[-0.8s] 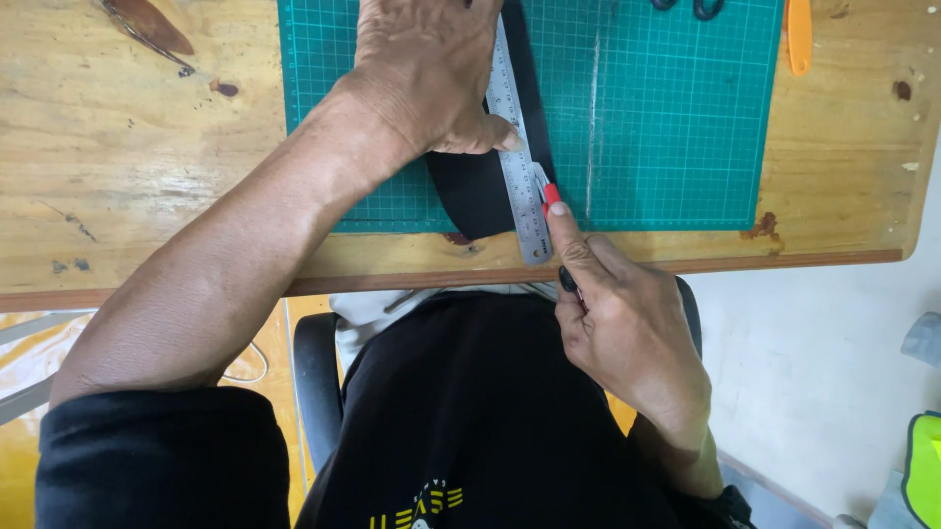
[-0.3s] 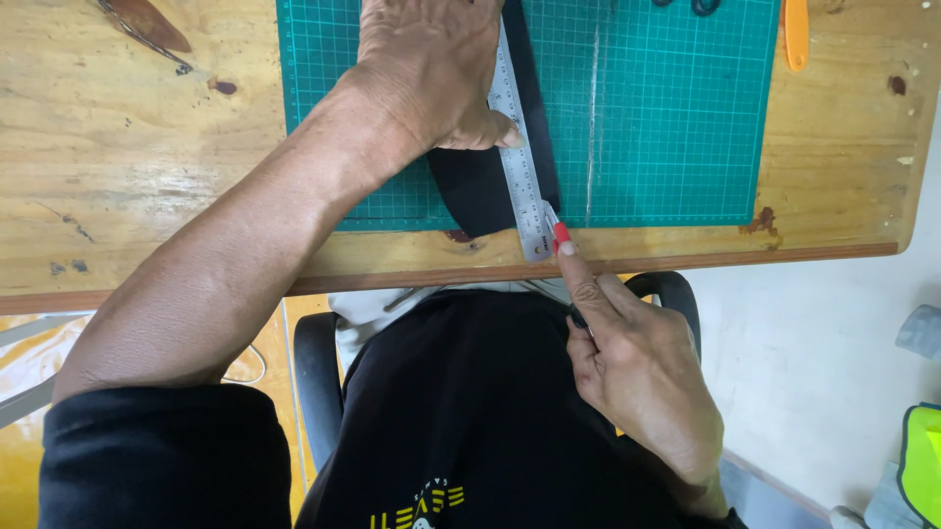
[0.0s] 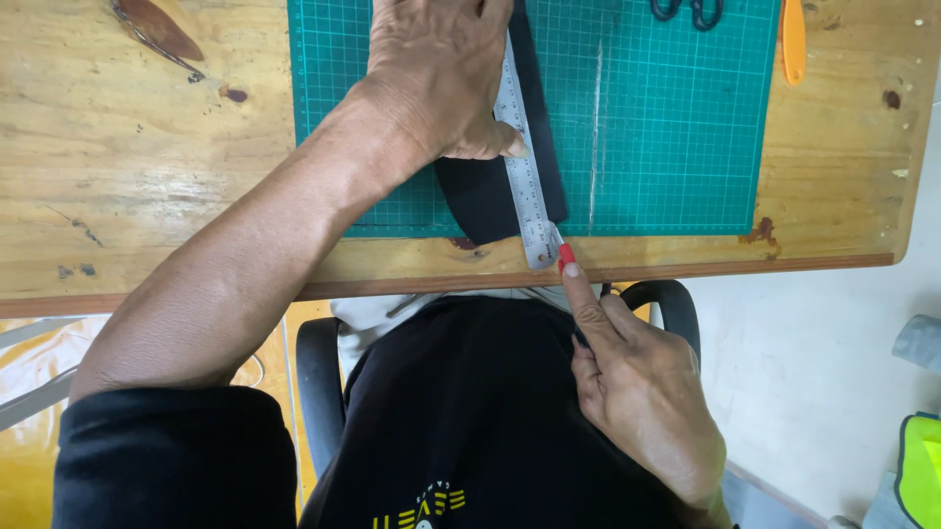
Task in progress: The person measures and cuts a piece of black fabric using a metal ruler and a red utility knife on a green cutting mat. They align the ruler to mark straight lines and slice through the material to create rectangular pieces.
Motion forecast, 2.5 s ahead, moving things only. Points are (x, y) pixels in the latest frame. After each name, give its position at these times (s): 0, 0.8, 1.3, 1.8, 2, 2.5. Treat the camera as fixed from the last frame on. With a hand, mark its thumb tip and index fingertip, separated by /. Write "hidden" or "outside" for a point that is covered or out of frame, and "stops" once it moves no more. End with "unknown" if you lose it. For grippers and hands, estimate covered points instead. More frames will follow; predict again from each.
red utility knife: (570, 273) outside outside outside (519, 3) (545, 137)
left hand: (517, 153)/(497, 0) (515, 159)/(487, 21) (518, 162)/(486, 27) (514, 161)/(487, 12) stops
right hand: (590, 345)/(571, 267) (527, 36)/outside (519, 57)/outside (532, 64)/outside (540, 99)/outside (563, 220)/(547, 116)

